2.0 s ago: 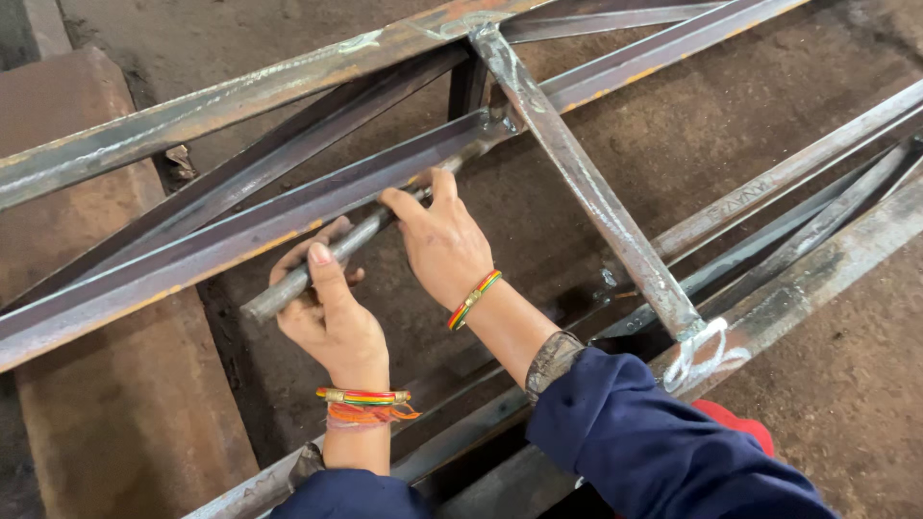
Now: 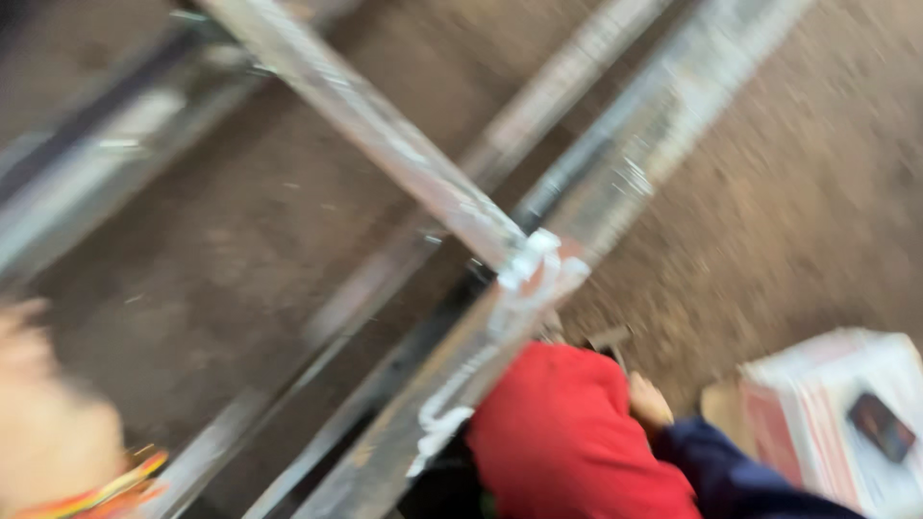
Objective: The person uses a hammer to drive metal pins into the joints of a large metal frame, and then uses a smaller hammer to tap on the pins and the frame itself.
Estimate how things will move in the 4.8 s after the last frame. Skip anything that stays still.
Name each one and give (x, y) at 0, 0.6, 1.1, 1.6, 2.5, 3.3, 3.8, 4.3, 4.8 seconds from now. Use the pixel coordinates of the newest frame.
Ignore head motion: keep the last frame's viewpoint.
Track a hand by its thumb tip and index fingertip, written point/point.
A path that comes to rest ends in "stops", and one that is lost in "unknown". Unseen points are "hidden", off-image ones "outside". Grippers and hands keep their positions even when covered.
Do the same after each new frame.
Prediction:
steel chisel rod: hidden outside (14, 229) outside outside (230, 277) (284, 222) (288, 206) (279, 193)
metal hammer: (622, 366) (645, 282) (112, 418) outside outside (436, 418) (552, 368) (657, 353) (565, 314)
left hand: outside outside (3, 247)/outside outside outside (285, 349)/(290, 311) (350, 273)/(338, 236) (378, 229)/(358, 204) (382, 219)/(367, 200)
right hand: (616, 399)/(633, 395) (631, 299)/(643, 314) (204, 475)/(170, 408) outside outside (438, 448)/(436, 398) (556, 372)/(546, 337) (576, 347)/(564, 320) (588, 334)/(577, 313)

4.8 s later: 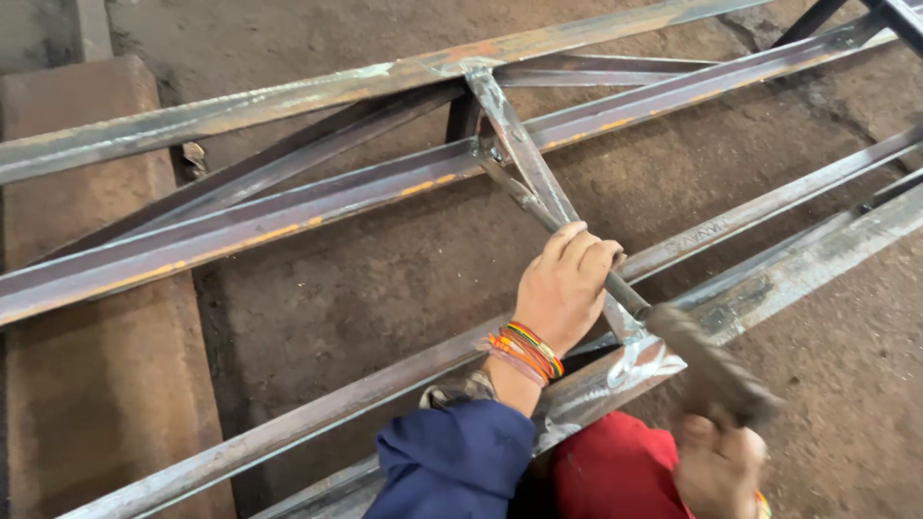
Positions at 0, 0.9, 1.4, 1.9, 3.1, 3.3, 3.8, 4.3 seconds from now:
steel chisel rod: (562, 235) (548, 239) (531, 232) (541, 243) (539, 247) stops
metal hammer: (710, 396) (897, 429) (660, 367) (699, 405) (683, 446) (667, 450) (648, 418) (664, 458)
left hand: (614, 270)/(619, 253) (598, 274)/(601, 260) (585, 269)/(589, 256) (588, 279)/(594, 268) (589, 280)/(586, 274) (591, 284)/(584, 280) (584, 275)/(580, 268) (582, 272)/(578, 267)
right hand: (727, 419)/(721, 398) outside/(909, 426) (669, 398)/(666, 378) (674, 421)/(656, 403) (656, 443)/(662, 416) (651, 434)/(662, 417) (642, 421)/(655, 406) (630, 430)/(644, 404)

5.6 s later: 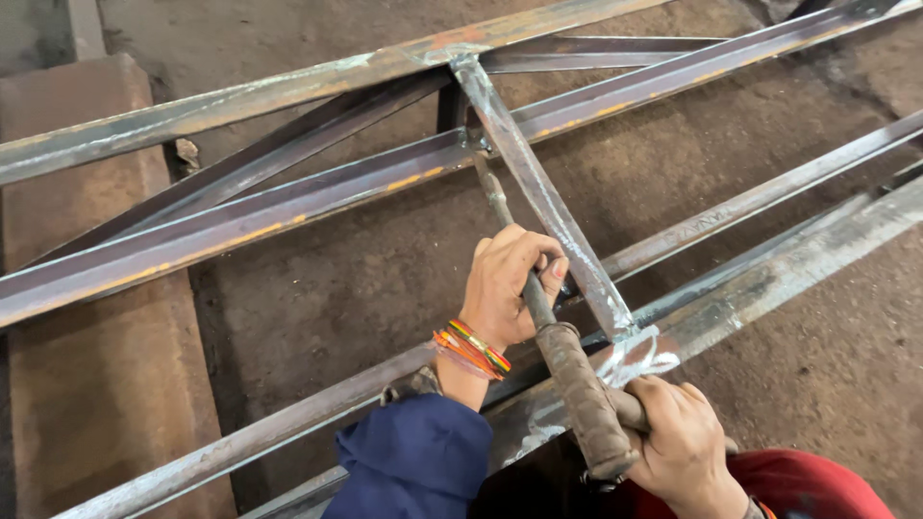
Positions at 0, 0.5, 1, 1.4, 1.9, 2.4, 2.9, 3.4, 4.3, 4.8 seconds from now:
steel chisel rod: (515, 242) (513, 247) (531, 260) (521, 255) (512, 248) (523, 249) (527, 240) stops
metal hammer: (627, 409) (667, 480) (639, 471) (670, 482) (631, 406) (635, 430) (665, 397) (654, 389) (677, 399) (667, 369)
left hand: (567, 266)/(560, 263) (566, 268)/(558, 265) (587, 291)/(580, 286) (571, 267)/(562, 264) (570, 260)/(558, 253) (586, 273)/(573, 263) (591, 260)/(578, 248) (587, 260)/(573, 244) (605, 273)/(593, 260) (597, 258)/(582, 249)
right hand: (630, 424)/(642, 405) (647, 448)/(657, 417) (631, 461)/(648, 422) (650, 438)/(665, 417) (633, 431)/(639, 387) (629, 436)/(641, 390) (651, 400)/(673, 372) (648, 404)/(667, 380) (672, 407)/(671, 377) (679, 395)/(681, 367)

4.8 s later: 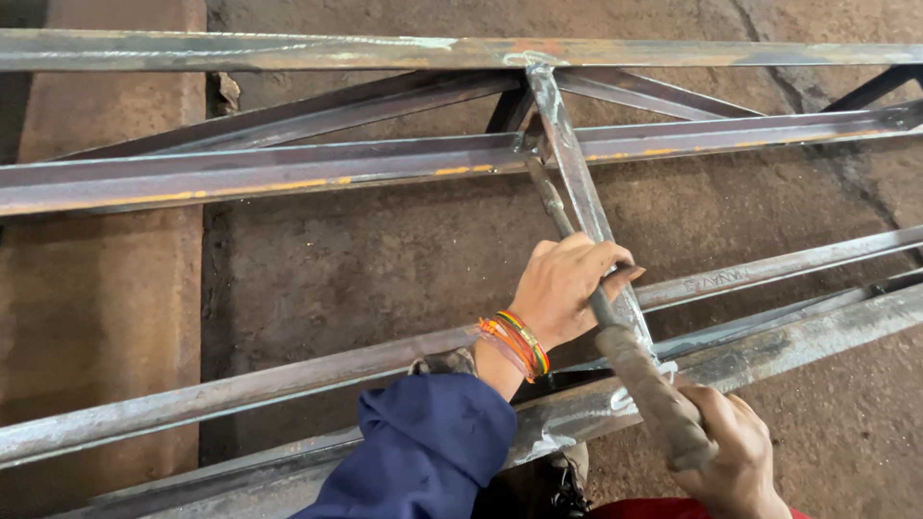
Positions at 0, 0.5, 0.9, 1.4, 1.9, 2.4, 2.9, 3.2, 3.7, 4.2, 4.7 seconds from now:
steel chisel rod: (571, 245) (576, 249) (580, 254) (573, 246) (575, 251) (579, 252) (582, 246) (586, 244) (596, 249) stops
metal hammer: (674, 404) (716, 427) (737, 461) (672, 421) (717, 480) (703, 452) (717, 479) (721, 462) (743, 473) (741, 441) (753, 481)
left hand: (637, 281)/(626, 269) (641, 288)/(632, 274) (640, 282)/(628, 269) (637, 280)/(622, 272) (634, 279)/(622, 268) (642, 287)/(629, 277) (639, 269)/(626, 255) (648, 267)/(634, 254) (662, 265)/(652, 256) (661, 279)/(651, 269) (658, 271)/(648, 261)
right hand: (680, 431)/(687, 404) (703, 430)/(704, 397) (709, 428)/(708, 415) (664, 439)/(684, 413) (681, 433)/(699, 411) (694, 437)/(700, 428) (686, 435)/(697, 417) (714, 426)/(710, 416) (692, 423)/(694, 399) (716, 443)/(710, 405) (713, 440)/(712, 417)

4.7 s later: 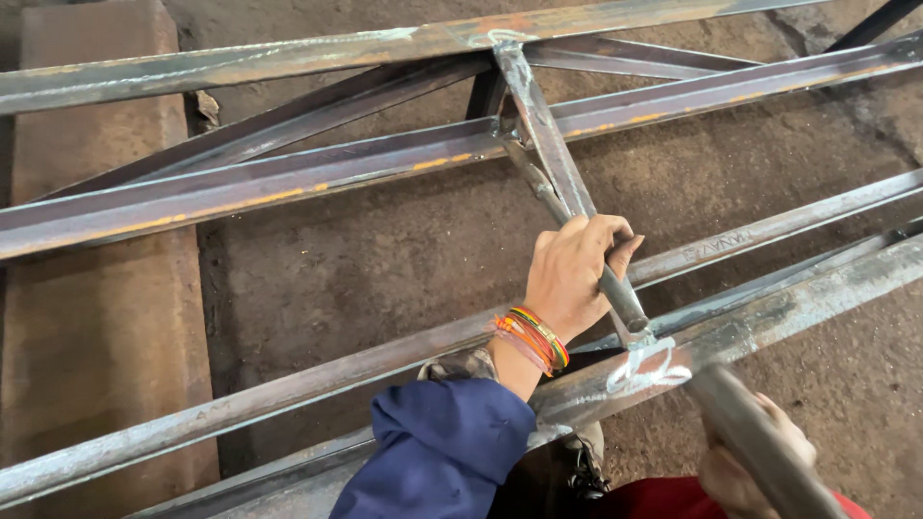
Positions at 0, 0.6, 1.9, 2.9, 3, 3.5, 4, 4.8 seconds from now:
steel chisel rod: (571, 232) (550, 234) (536, 171) (440, 234) (450, 246) (489, 239) (529, 200) (533, 207)
metal hammer: (753, 451) (718, 395) (617, 390) (844, 285) (844, 286) (864, 316) (819, 385) (725, 309)
left hand: (634, 248)/(622, 238) (606, 241)/(593, 235) (573, 119)/(548, 147) (453, 207)/(460, 211) (464, 227)/(460, 218) (519, 224)/(515, 243) (559, 178)/(548, 198) (572, 191)/(555, 202)
right hand: (710, 413)/(707, 390) (698, 400)/(688, 380) (598, 408)/(619, 373) (799, 345)/(743, 314) (813, 342)/(752, 312) (836, 369)/(772, 327) (841, 419)/(780, 387) (700, 346)/(684, 340)

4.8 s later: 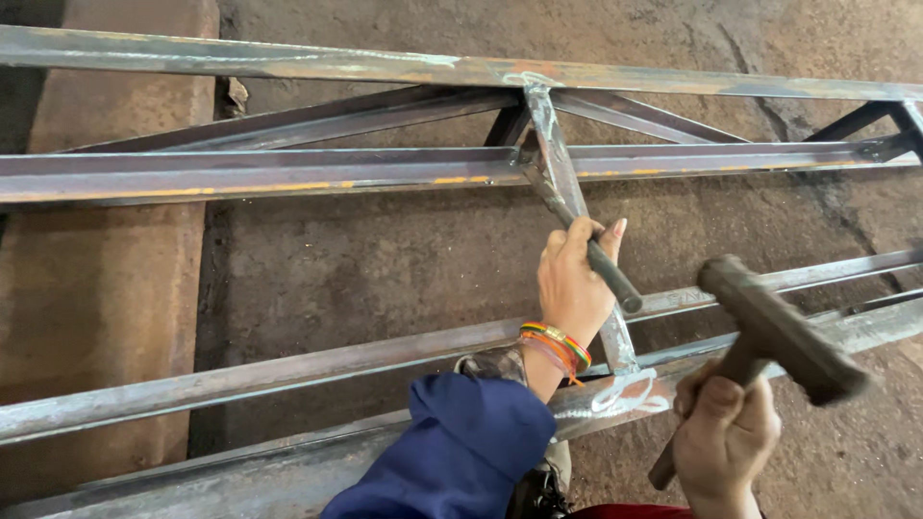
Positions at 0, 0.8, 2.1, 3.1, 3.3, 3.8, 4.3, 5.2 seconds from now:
metal hammer: (746, 360) (816, 450) (698, 379) (703, 367) (721, 369) (812, 447) (813, 445) (815, 462)
right hand: (720, 390)/(700, 384) (720, 422)/(699, 398) (678, 406)/(673, 406) (694, 393)/(695, 379) (700, 388)/(693, 390) (761, 437)/(734, 419) (784, 448)/(754, 429) (766, 473)/(749, 444)

